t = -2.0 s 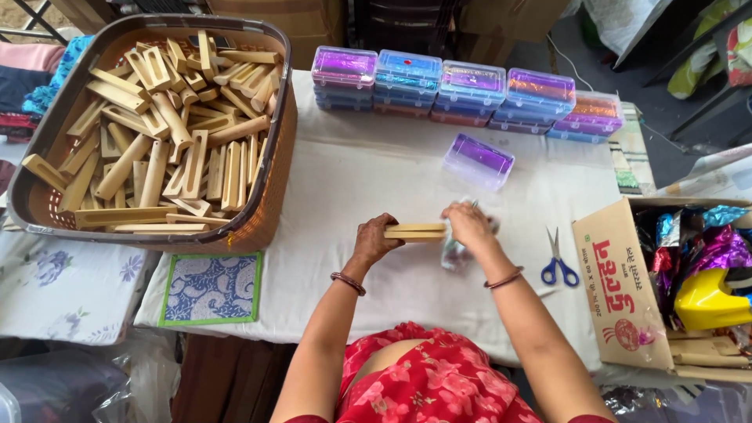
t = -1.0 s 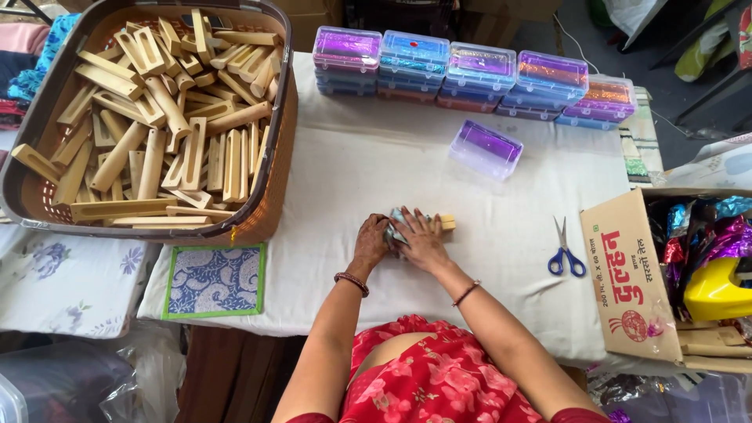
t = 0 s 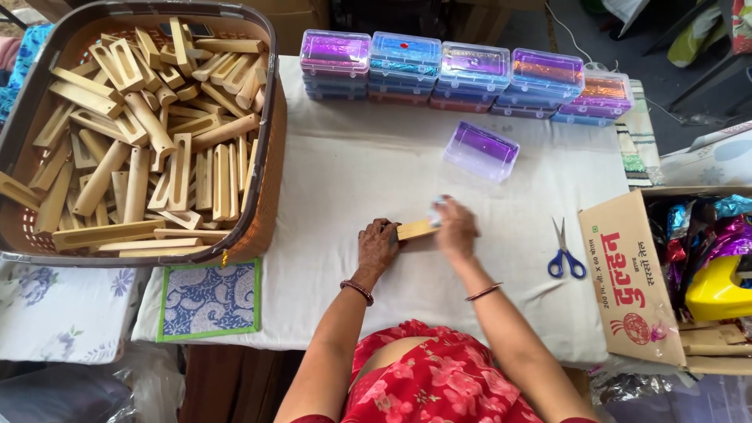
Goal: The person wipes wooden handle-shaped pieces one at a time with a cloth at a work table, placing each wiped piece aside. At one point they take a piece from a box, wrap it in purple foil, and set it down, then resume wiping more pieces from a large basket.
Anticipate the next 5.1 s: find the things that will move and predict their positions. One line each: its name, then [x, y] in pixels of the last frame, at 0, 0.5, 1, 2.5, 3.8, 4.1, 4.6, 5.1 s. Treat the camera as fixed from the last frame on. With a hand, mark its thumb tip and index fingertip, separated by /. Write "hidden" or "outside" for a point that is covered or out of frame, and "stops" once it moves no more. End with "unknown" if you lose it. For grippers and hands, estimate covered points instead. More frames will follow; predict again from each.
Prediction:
light blue floral cloth: [442, 214] [468, 224] [440, 214] [411, 201] [400, 219] [452, 200] [446, 204] [425, 213]
left hand: [401, 243]/[398, 225] [403, 241]/[396, 224] [399, 243]/[395, 224] [395, 223]/[401, 226] [393, 241]/[385, 225] [399, 242]/[390, 226] [396, 243]/[390, 225] [393, 247]/[388, 226]
right hand: [436, 217]/[432, 209] [464, 222]/[457, 201] [429, 240]/[425, 210] [420, 224]/[407, 207] [397, 240]/[387, 218] [446, 210]/[444, 199] [434, 228]/[430, 207] [414, 243]/[409, 213]

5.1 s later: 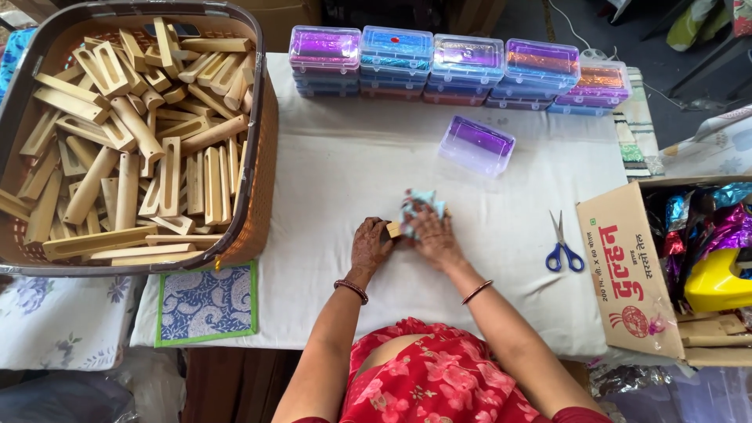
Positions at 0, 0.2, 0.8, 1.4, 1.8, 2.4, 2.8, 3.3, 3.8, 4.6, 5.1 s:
pair of wooden handle pieces: [411, 224] [414, 223] [415, 221] [409, 231] [417, 221] [419, 211] [413, 223] stops
light blue floral cloth: [422, 210] [444, 203] [446, 202] [429, 208] [399, 224] [490, 199] [490, 210] stops
purple and silver foil sheet: [726, 230] [726, 230] [726, 230] [726, 230] [726, 230] [726, 230] [726, 230] [728, 224] [723, 214] [726, 209] [695, 233]
left hand: [390, 246]/[384, 224] [393, 243]/[387, 223] [408, 240]/[397, 205] [396, 222]/[404, 226] [390, 222]/[402, 226] [405, 226]/[414, 207] [423, 292]/[432, 254] unknown
right hand: [411, 241]/[405, 211] [439, 213]/[435, 197] [439, 218]/[440, 198] [420, 234]/[418, 208] [394, 253]/[383, 228] [463, 217]/[481, 190] [644, 203]/[668, 191] [737, 227]/[740, 244] [706, 221]/[712, 228] [694, 217]/[697, 223] [681, 222]/[708, 229]

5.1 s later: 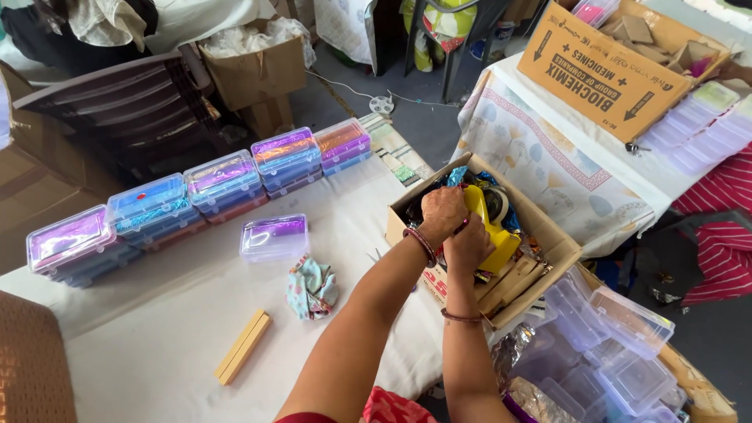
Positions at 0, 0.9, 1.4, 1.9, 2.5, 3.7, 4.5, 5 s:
pair of wooden handle pieces: [243, 347] [243, 347] [243, 347] [237, 328] [227, 366] [239, 352] [234, 373] [243, 364]
purple and silver foil sheet: [462, 223] [396, 208] [255, 324] [200, 376] [218, 375] [207, 375] [212, 370] [228, 375]
left hand: [459, 206]/[455, 205] [343, 205]/[338, 209] [194, 306]/[204, 303] [176, 369]/[167, 352] [204, 367]/[205, 353] [241, 402]/[206, 370] [244, 407]/[213, 374] [251, 414]/[201, 372]
right hand: [447, 220]/[469, 214] [440, 228]/[450, 220] [390, 230]/[387, 231] [250, 338]/[238, 320] [222, 375]/[221, 378] [236, 370]/[247, 361] [234, 389]/[247, 370] [257, 374]/[253, 349]

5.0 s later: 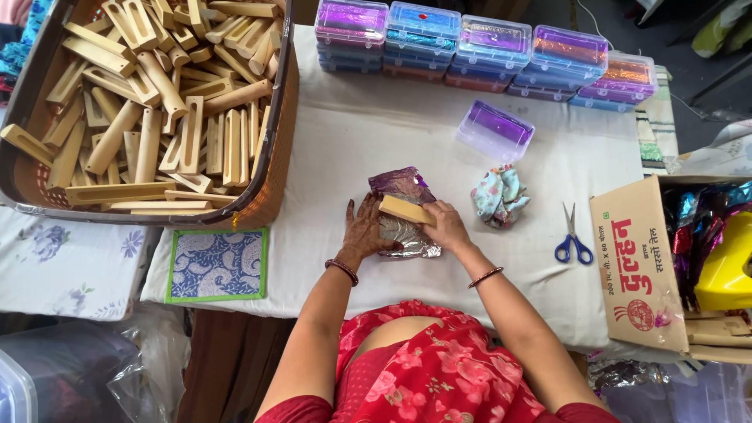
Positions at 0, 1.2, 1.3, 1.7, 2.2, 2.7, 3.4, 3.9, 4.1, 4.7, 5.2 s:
purple and silver foil sheet: [404, 211] [407, 196] [406, 203] [409, 223] [411, 215] [405, 211] [399, 209] [400, 199] [401, 200] [408, 201] [414, 202]
left hand: [405, 251]/[380, 196] [400, 231]/[399, 211] [399, 231]/[400, 210] [393, 229]/[393, 220] [402, 222]/[399, 215] [395, 211]/[392, 208] [392, 215]/[393, 212] [401, 220]/[400, 216] stops
right hand: [420, 226]/[425, 205] [438, 228]/[443, 223] [438, 227]/[443, 222] [440, 225]/[442, 219] [442, 217]/[445, 211] [411, 239]/[408, 229] [423, 228]/[415, 209] [420, 222]/[423, 205] [422, 205]/[440, 195] [421, 213]/[427, 205] [424, 220]/[426, 205]

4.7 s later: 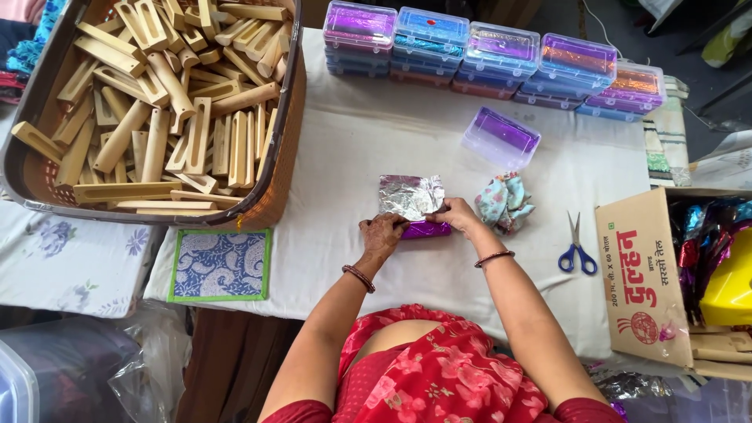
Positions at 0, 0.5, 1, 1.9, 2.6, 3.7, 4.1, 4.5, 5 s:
purple and silver foil sheet: [414, 207] [419, 207] [420, 215] [419, 215] [420, 228] [419, 236] [423, 221] [421, 227] [424, 216]
left hand: [407, 226]/[405, 224] [409, 225]/[405, 223] [414, 232]/[383, 192] [405, 237]/[381, 193] [391, 224]/[398, 207] [398, 228]/[405, 219] [396, 214]/[401, 214] [395, 224]/[399, 216] [394, 211]/[403, 205]
right hand: [426, 219]/[432, 211] [429, 226]/[431, 211] [432, 230]/[432, 208] [434, 231]/[434, 209] [442, 220]/[443, 217] [443, 242]/[438, 226] [444, 223]/[441, 211] [449, 231]/[440, 222] [449, 219]/[439, 207]

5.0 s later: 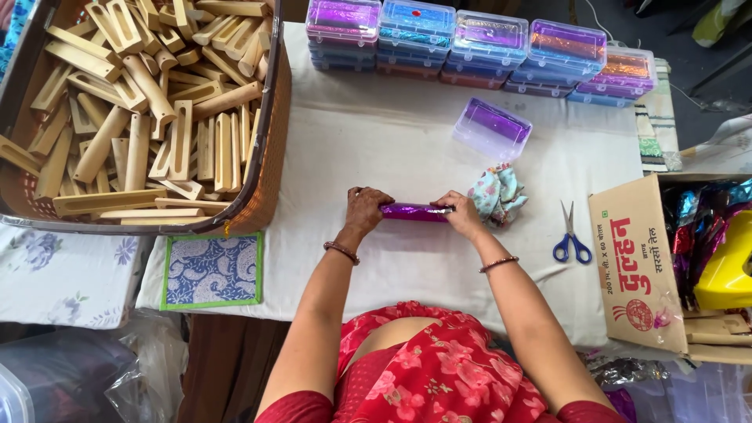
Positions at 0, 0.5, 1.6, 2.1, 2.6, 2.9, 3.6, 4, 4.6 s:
purple and silver foil sheet: [415, 213] [408, 213] [412, 219] [415, 215] [419, 223] stops
clear plastic box with purple contents: [491, 129] [491, 129] [491, 129] [491, 129] [491, 129] [491, 129] [493, 128] [493, 130] [448, 170]
left hand: [385, 209]/[394, 203] [386, 216]/[389, 205] [386, 221]/[392, 211] [384, 219]/[394, 209] [391, 227]/[396, 219] [395, 227]/[403, 218] [398, 227]/[407, 216] stops
right hand: [441, 215]/[430, 204] [436, 224]/[429, 210] [426, 228]/[428, 211] [443, 222]/[438, 209] [481, 186]/[485, 171] [466, 175]/[485, 149] [473, 162]/[487, 138] [471, 167]/[482, 140] [447, 193]/[435, 185]

